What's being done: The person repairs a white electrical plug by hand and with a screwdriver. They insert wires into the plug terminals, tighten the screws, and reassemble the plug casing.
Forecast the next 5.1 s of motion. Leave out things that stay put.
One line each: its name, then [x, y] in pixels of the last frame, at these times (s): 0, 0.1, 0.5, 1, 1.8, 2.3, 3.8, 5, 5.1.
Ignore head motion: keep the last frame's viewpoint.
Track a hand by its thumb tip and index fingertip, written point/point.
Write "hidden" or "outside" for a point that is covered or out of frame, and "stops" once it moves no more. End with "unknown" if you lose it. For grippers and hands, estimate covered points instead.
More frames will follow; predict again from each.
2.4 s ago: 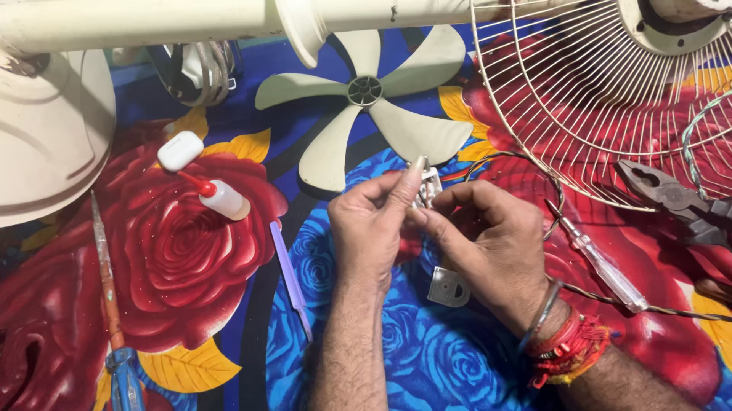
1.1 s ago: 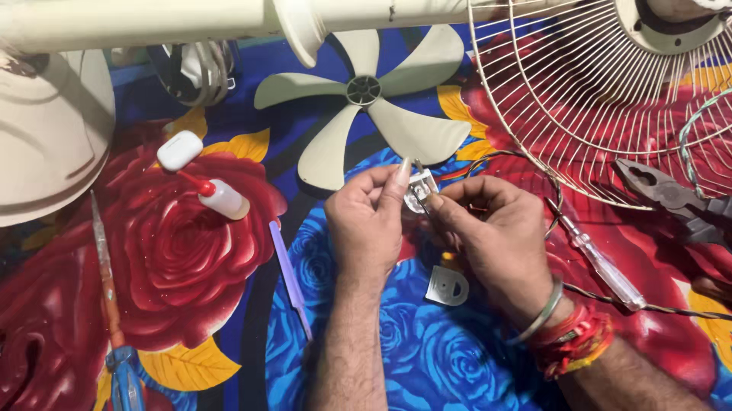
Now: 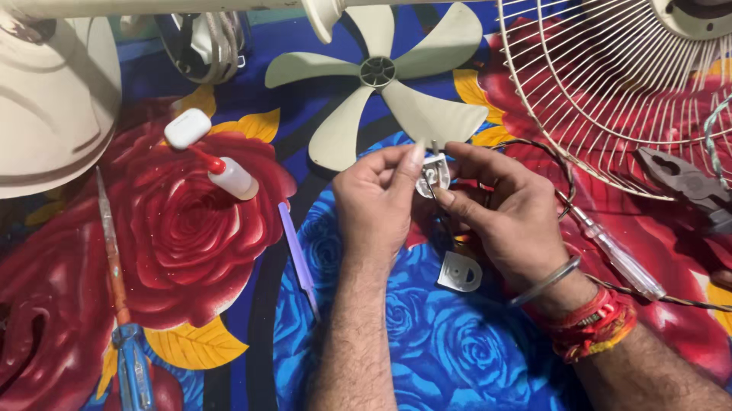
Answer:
white two-pin plug body: [433, 176] [432, 179] [440, 179] [443, 171] [451, 194] [450, 193] [453, 178] stops
twisted power cord: [570, 183] [571, 185] [570, 182] [568, 177] [501, 274] [499, 275] [491, 267] [486, 267] [485, 266]
left hand: [416, 152]/[421, 150] [419, 153]/[424, 151] [422, 151]/[417, 154] [431, 159]/[428, 155] [453, 185]/[449, 161] [446, 175]/[445, 165] [447, 182]/[451, 156] stops
right hand: [444, 196]/[451, 150] [440, 200]/[441, 145] [448, 202]/[447, 138] [449, 191]/[451, 139] [468, 164]/[462, 161] [467, 171]/[458, 159] [475, 154]/[470, 145] [470, 161]/[466, 154] [469, 160]/[467, 153]

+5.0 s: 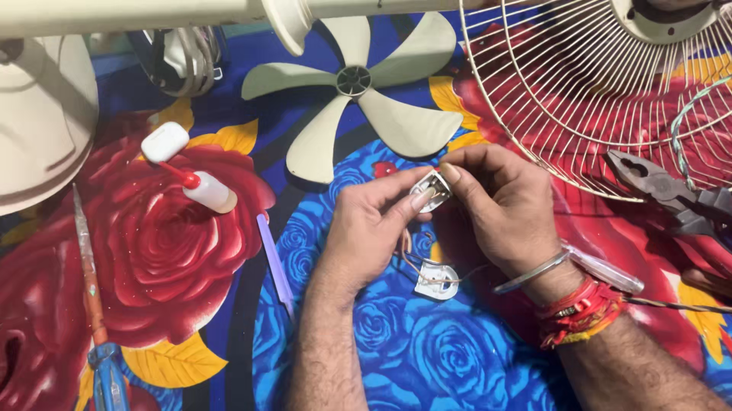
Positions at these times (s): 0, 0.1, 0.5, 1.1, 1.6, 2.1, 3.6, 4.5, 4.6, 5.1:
white two-pin plug body: [431, 192] [431, 189] [433, 188] [430, 189] [426, 194] [436, 188] [447, 179] [438, 178] stops
twisted power cord: [467, 275] [466, 274] [464, 276] [465, 272] [467, 272] [466, 268] [465, 263] [466, 260] stops
left hand: [423, 197]/[431, 171] [423, 195]/[434, 169] [431, 199]/[432, 166] [426, 198]/[428, 170] [425, 196]/[430, 169] [418, 200]/[417, 167] [440, 174]/[439, 164] [432, 169]/[433, 170] stops
right hand: [448, 170]/[444, 163] [447, 169]/[446, 162] [450, 169]/[451, 160] [448, 168]/[443, 161] [436, 181]/[428, 174] [449, 170]/[443, 179] [453, 163]/[454, 174] [452, 162]/[444, 170] [458, 153]/[445, 168] [450, 161]/[443, 169]

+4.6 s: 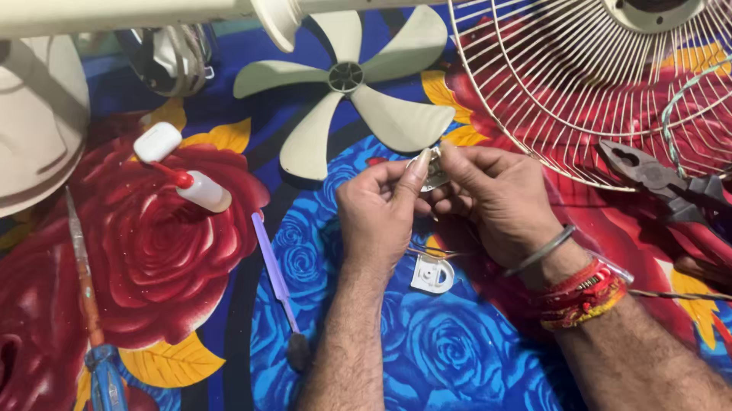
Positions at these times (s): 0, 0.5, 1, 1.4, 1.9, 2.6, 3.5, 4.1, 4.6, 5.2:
white plug cover: [432, 274] [432, 274] [432, 274] [432, 274] [432, 274] [432, 274] [433, 269] [468, 239] [443, 309] [464, 234]
twisted power cord: [457, 255] [456, 252] [455, 256] [452, 255] [451, 253] [449, 251] [498, 238] [521, 197] [499, 234] [515, 166]
right hand: [449, 149]/[436, 165] [441, 157]/[435, 166] [440, 159]/[431, 157] [435, 162]/[430, 163] [438, 159]/[431, 150] [444, 157]/[444, 135] [419, 309]/[436, 260] [462, 255]/[472, 222] [456, 312]/[472, 296] [468, 260]/[477, 207]

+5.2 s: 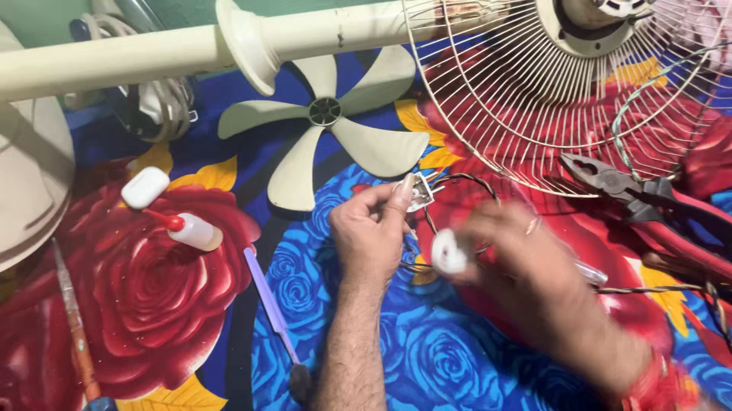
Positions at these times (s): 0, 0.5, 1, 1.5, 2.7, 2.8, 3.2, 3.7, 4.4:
white plug cover: [448, 252] [414, 194] [415, 197] [417, 199] [417, 197] [420, 197] [421, 198] [420, 198] [413, 193]
twisted power cord: [486, 186] [453, 265] [447, 266] [446, 265] [449, 269] [450, 269] [453, 270] [451, 266] [484, 255]
left hand: [404, 188]/[406, 189] [404, 190]/[412, 187] [405, 195]/[412, 190] [405, 191]/[412, 184] [426, 208]/[417, 177] [427, 209]/[418, 181] [422, 205]/[418, 182] [417, 199]/[420, 191] [419, 188]/[418, 191]
right hand: [454, 277]/[456, 227] [426, 219]/[421, 170] [430, 219]/[418, 177] [424, 223]/[423, 181] [433, 213]/[424, 182] [429, 216]/[423, 182] [429, 218]/[422, 181] [431, 216]/[427, 182] [515, 306]/[502, 238]

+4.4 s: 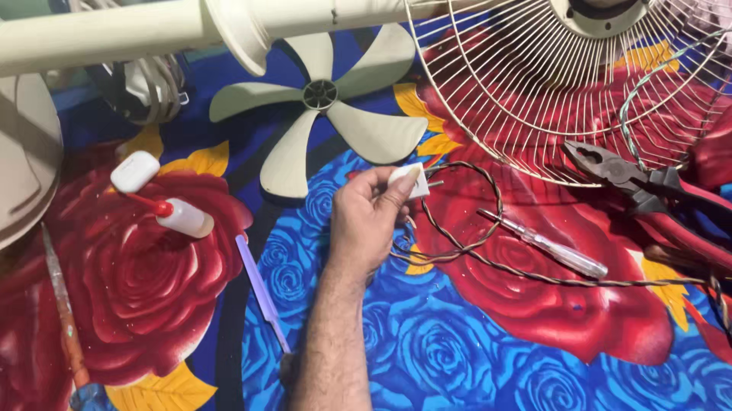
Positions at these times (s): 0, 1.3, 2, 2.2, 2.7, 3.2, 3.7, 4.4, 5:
white two-pin plug body: [411, 183] [416, 182] [396, 161] [397, 158] [410, 165] [408, 167] [402, 172] [385, 167] [388, 169]
white plug cover: [408, 180] [414, 180] [394, 158] [393, 156] [403, 165] [402, 166] [401, 167] [393, 162] [395, 166]
twisted power cord: [475, 245] [480, 247] [526, 272] [522, 272] [569, 284] [587, 285] [569, 282] [569, 285] [533, 268]
left hand: [411, 175]/[411, 178] [411, 178]/[413, 180] [382, 169]/[387, 158] [394, 167]/[395, 151] [410, 180]/[405, 159] [412, 178]/[397, 164] [407, 188]/[382, 155] [377, 177]/[381, 170] [376, 183]/[384, 163]
right hand: [500, 298]/[489, 229] [543, 253]/[568, 209] [395, 174]/[404, 149] [408, 166]/[412, 146] [423, 171]/[417, 155] [419, 167]/[409, 151] [409, 179]/[410, 156] [397, 185]/[393, 158] [400, 187]/[410, 160]

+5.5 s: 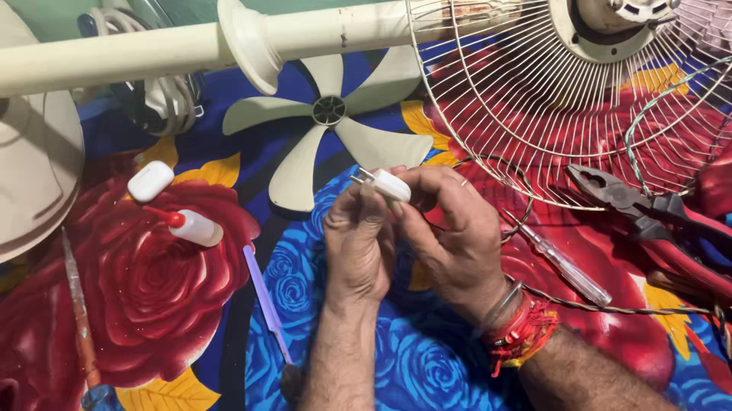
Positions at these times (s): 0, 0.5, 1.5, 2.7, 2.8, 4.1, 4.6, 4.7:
white two-pin plug body: [387, 185] [387, 200] [383, 195] [382, 193] [382, 193] [393, 195] [371, 205] [372, 206]
white plug cover: [392, 183] [387, 194] [391, 189] [387, 190] [387, 190] [398, 190] [372, 203] [373, 204]
twisted power cord: [532, 291] [532, 290] [573, 317] [515, 289] [515, 287] [545, 303] [513, 281] [513, 283]
left hand: [375, 199]/[383, 178] [406, 217]/[385, 183] [372, 192]/[378, 186] [361, 195]/[390, 185] [354, 192]/[389, 183] [360, 193]/[396, 171] [357, 187]/[375, 206] [359, 192]/[377, 207]
right hand: [396, 206]/[401, 181] [402, 208]/[397, 182] [400, 208]/[387, 190] [387, 210]/[393, 183] [386, 213]/[393, 183] [403, 211]/[410, 187] [382, 222]/[377, 200] [385, 219]/[380, 196]

